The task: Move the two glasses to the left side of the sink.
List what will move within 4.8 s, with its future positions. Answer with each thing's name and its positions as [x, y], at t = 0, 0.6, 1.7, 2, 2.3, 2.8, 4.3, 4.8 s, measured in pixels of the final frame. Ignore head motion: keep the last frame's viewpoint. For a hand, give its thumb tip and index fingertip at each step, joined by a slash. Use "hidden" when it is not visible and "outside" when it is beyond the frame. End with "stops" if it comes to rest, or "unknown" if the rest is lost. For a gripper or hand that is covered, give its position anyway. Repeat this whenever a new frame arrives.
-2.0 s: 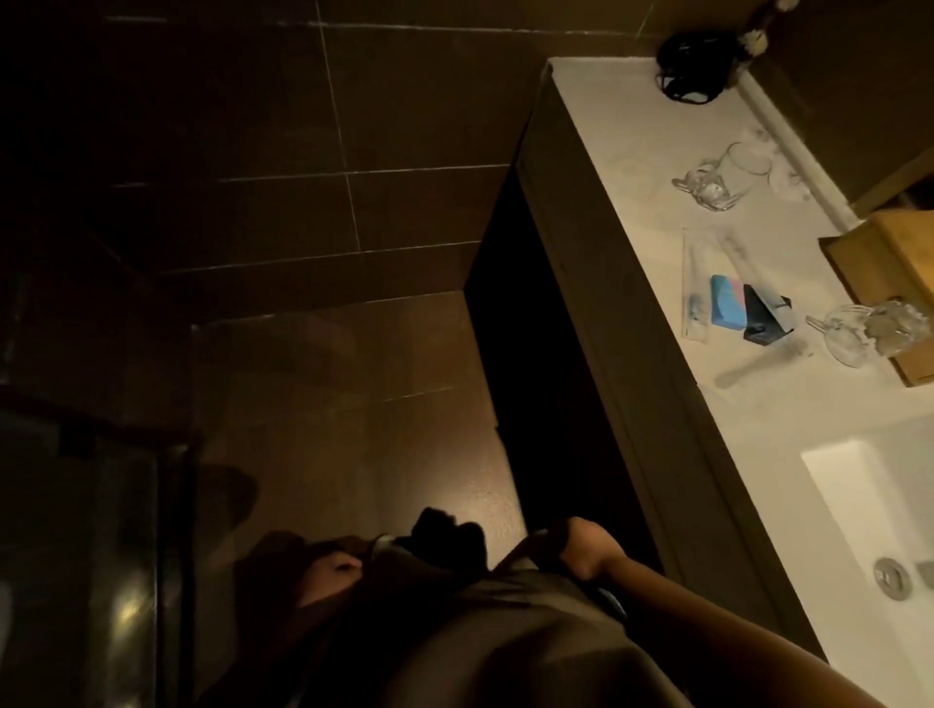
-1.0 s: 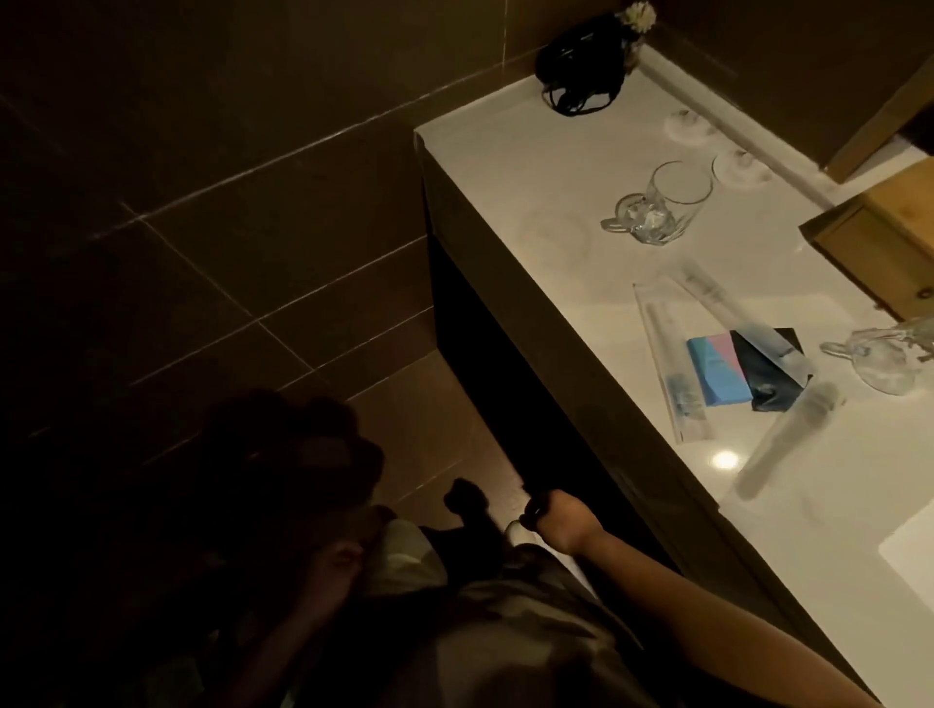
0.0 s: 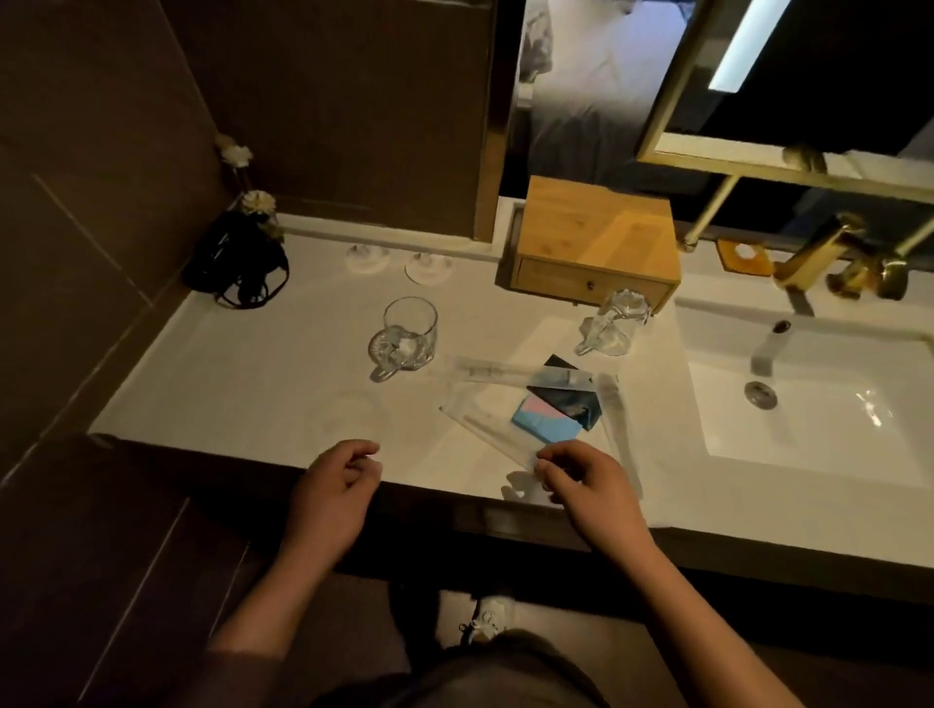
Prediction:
clear glass mug: [410, 331] [410, 330] [418, 318] [418, 319] [418, 317] [418, 313] [416, 313] [378, 308]
clear glass mug: [617, 321] [635, 304] [604, 320] [606, 314] [604, 320] [610, 336] [587, 326] [505, 302]
left hand: [372, 464]/[380, 451] [401, 352]/[393, 350] [404, 338]/[403, 345] [406, 339]/[407, 343] [407, 336]/[408, 342] [410, 328]/[410, 340] [403, 326]/[401, 335] [365, 319]/[365, 330]
right hand: [539, 463]/[534, 464] [596, 333]/[588, 322] [640, 306]/[637, 306] [639, 315]/[637, 311] [636, 322]/[634, 319] [638, 346]/[638, 336] [609, 329]/[608, 329] [521, 305]/[518, 309]

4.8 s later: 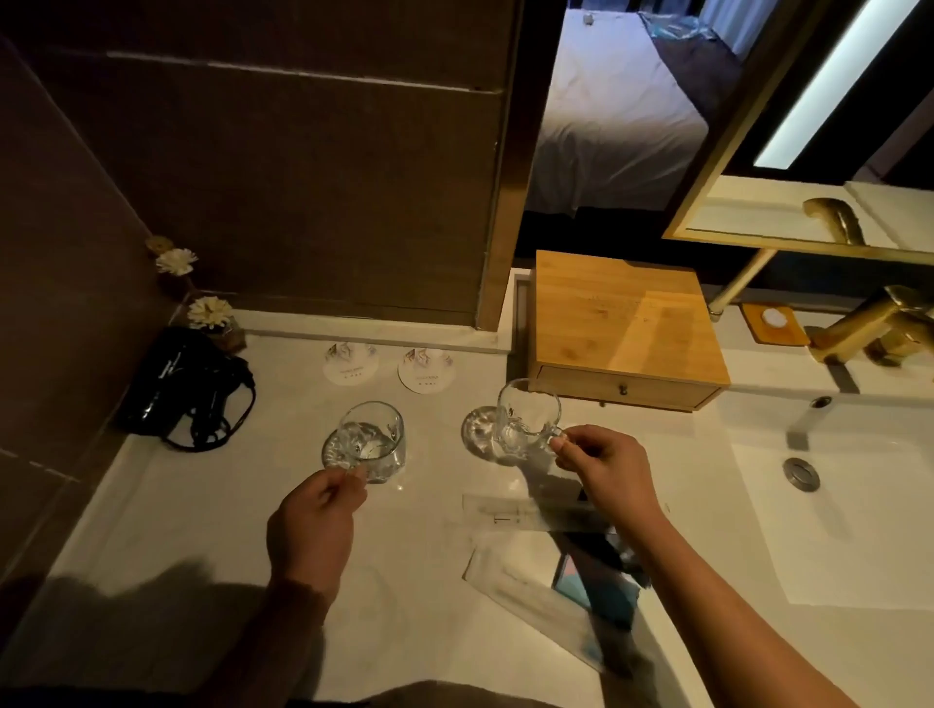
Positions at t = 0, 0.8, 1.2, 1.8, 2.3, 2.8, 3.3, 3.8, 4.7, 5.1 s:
clear glass mug: [372, 441] [315, 360] [339, 338] [334, 339] [337, 341] [335, 340] [330, 328] [336, 339] stops
clear glass mug: [525, 419] [431, 354] [431, 335] [428, 346] [440, 345] [434, 348] [432, 348] [436, 340] [430, 347] [429, 348]
left hand: [359, 472]/[359, 477] [300, 391]/[305, 396] [319, 364]/[316, 367] [316, 352]/[317, 355] [317, 361]/[317, 362] [320, 361]/[319, 356] [327, 353]/[324, 355] [337, 366]/[337, 374] [327, 367]/[331, 367] [326, 373]/[331, 373]
right hand: [553, 439]/[549, 442] [445, 374]/[445, 374] [445, 357]/[442, 355] [447, 363]/[445, 363] [449, 368]/[450, 371] [437, 373]/[439, 384] [442, 368]/[438, 379] [445, 359]/[439, 371] [425, 372]/[422, 386] [423, 378]/[419, 383]

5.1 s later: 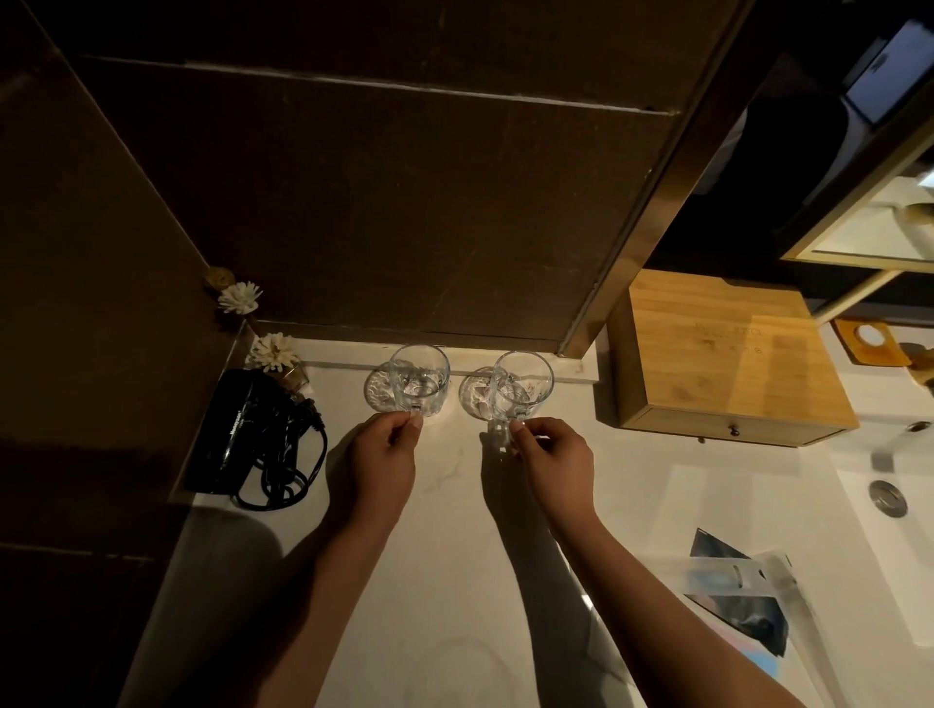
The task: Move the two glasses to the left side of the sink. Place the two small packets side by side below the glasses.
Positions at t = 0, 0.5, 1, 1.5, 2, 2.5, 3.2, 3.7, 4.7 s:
small blue and pink packet: hidden hidden hidden [728, 660] [733, 654] [650, 599] [626, 585] [605, 560] [419, 485]
small black sachet: hidden hidden hidden [740, 595] [730, 589] [751, 590] [758, 594] [812, 554] [553, 461]
left hand: [412, 419]/[414, 417] [412, 423]/[415, 424] [415, 448]/[409, 433] [691, 636]/[681, 611] [727, 671]/[708, 597] [664, 632]/[624, 575] [629, 614]/[610, 574] [615, 589]/[587, 548] [441, 509]/[394, 486]
right hand: [519, 422]/[512, 427] [518, 423]/[512, 430] [574, 462]/[572, 456] [771, 642]/[760, 621] [749, 619]/[744, 572] [757, 611]/[787, 570] [764, 625]/[801, 579] [825, 521]/[839, 538] [570, 480]/[578, 472]

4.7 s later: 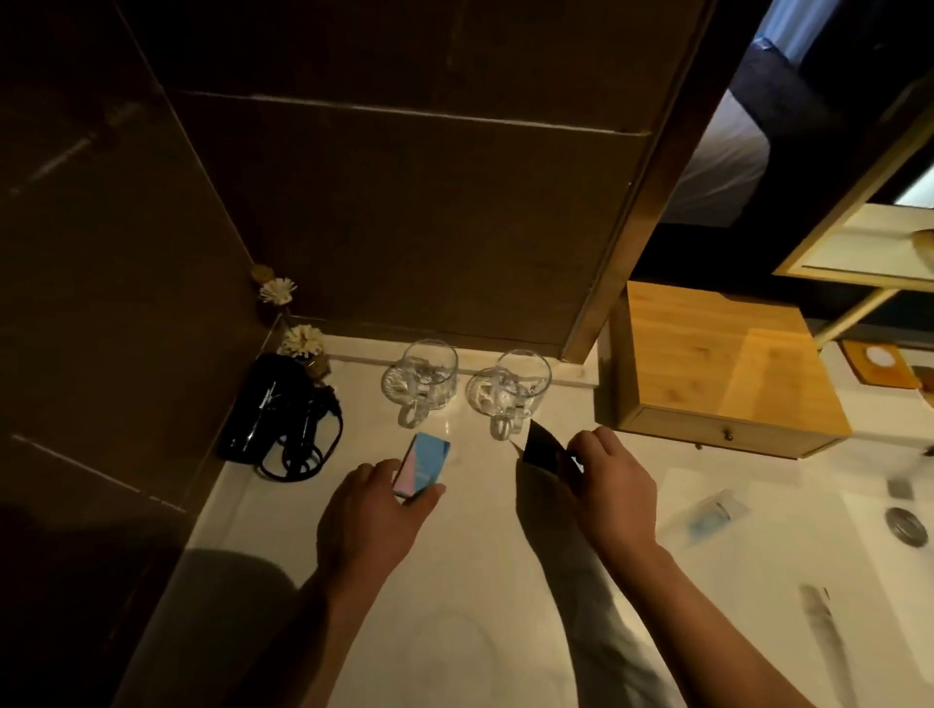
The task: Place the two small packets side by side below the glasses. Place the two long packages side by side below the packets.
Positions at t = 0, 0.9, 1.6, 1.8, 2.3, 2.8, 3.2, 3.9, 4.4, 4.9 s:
small black sachet: [547, 451] [509, 486] [505, 475] [501, 469] [501, 461] stops
long translucent toothbrush package: [664, 680] [664, 680] [664, 680] [664, 680] [664, 680] [664, 680] [664, 680] [664, 680] [664, 680] outside
left hand: [440, 487]/[399, 467] [417, 522]/[429, 472] [410, 523]/[419, 481] [413, 513]/[421, 475] [415, 500]/[421, 461] [413, 498]/[416, 460] [412, 497]/[416, 462] [416, 498]/[414, 456] [453, 566]/[464, 538] [644, 570]/[643, 525]
right hand: [562, 469]/[569, 460] [517, 519]/[543, 484] [509, 508]/[521, 474] [506, 500]/[518, 469] [505, 492]/[516, 463] [503, 488]/[518, 462] [503, 488]/[518, 458] [509, 485]/[525, 460] [641, 607]/[642, 585] outside/[721, 676]

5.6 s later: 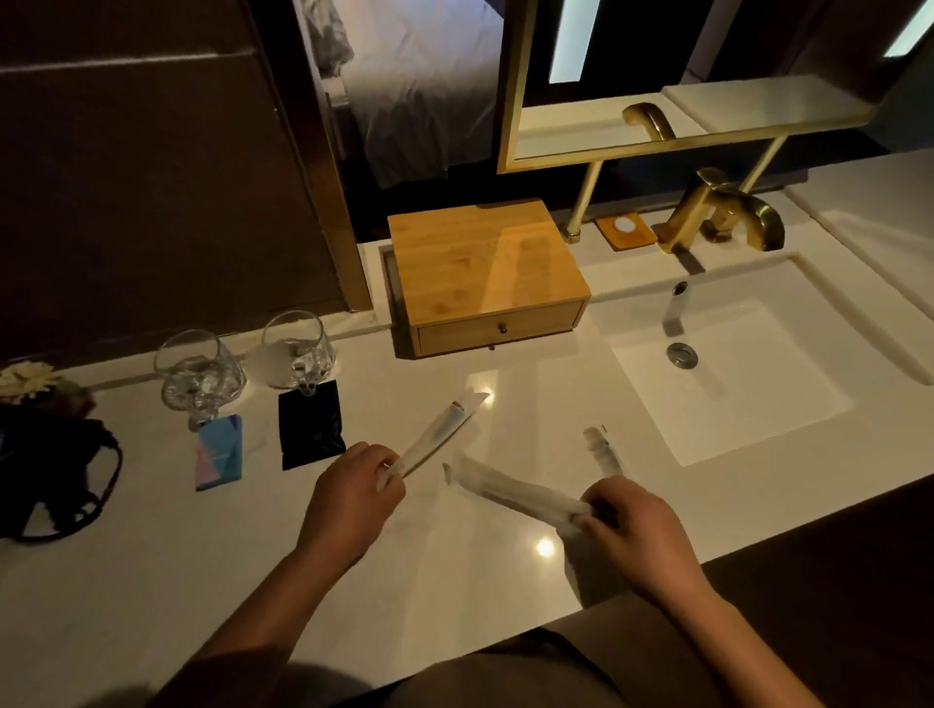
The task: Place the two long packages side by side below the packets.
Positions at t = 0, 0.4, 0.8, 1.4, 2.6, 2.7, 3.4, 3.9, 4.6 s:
long translucent toothbrush package: [430, 438] [285, 544] [272, 597] [214, 577] [212, 597] [216, 596] [211, 613] [217, 613] [217, 608]
long translucent toothbrush package: [527, 495] [370, 489] [194, 569] [181, 638] [240, 613] [229, 617] [268, 599] [265, 600] [274, 596]
left hand: [393, 475]/[398, 474] [245, 606]/[250, 602] [250, 633]/[236, 619] [190, 626]/[168, 597] [216, 623]/[191, 586] [218, 628]/[209, 573] [202, 654]/[215, 577] [211, 652]/[225, 580] [216, 631]/[227, 563]
right hand: [573, 516]/[580, 514] [457, 497]/[460, 501] [306, 512]/[311, 509] [290, 522]/[286, 515] [298, 545]/[319, 497] [267, 565]/[301, 510] [296, 564]/[295, 528] [287, 563]/[277, 531] [261, 577]/[275, 539]

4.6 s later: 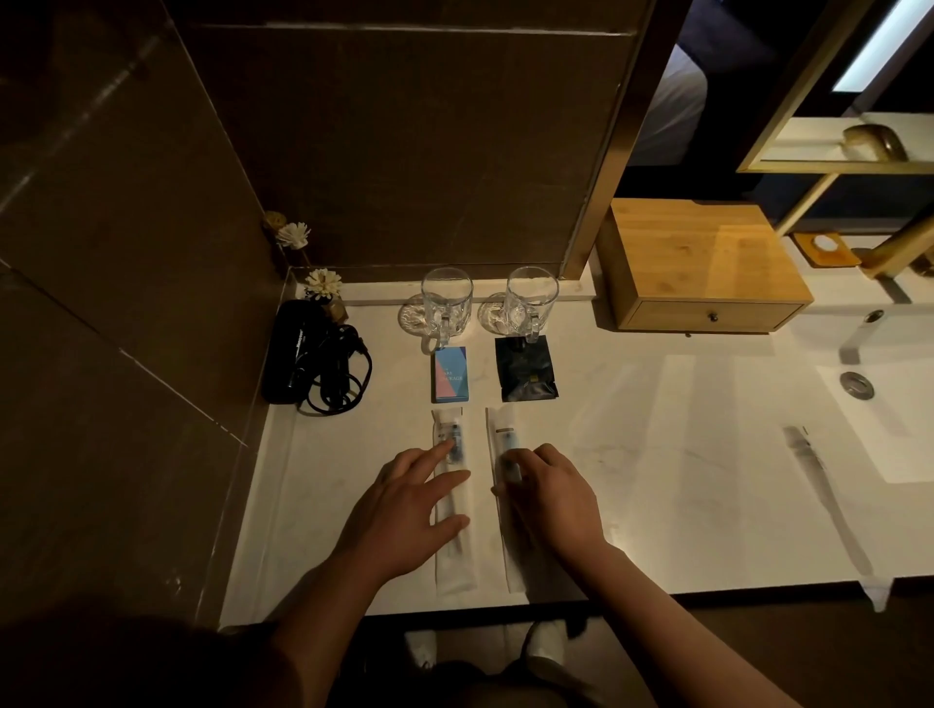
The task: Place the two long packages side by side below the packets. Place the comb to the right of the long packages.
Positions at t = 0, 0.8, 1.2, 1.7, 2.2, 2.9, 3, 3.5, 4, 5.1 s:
comb in translucent wrapper: [829, 501] [829, 501] [829, 501] [829, 501] [844, 514] [603, 483] [586, 487] [565, 483] stops
left hand: [466, 514]/[464, 464] [465, 506]/[458, 454] [433, 474]/[431, 446] [414, 468]/[409, 441] stops
right hand: [498, 481]/[504, 454] [501, 474]/[502, 457] [546, 473]/[547, 452] [793, 469]/[800, 456] [795, 472]/[817, 490] [582, 438]/[581, 441] [574, 440]/[572, 439] [555, 445]/[571, 445] [538, 454]/[559, 446] [547, 456]/[564, 446]

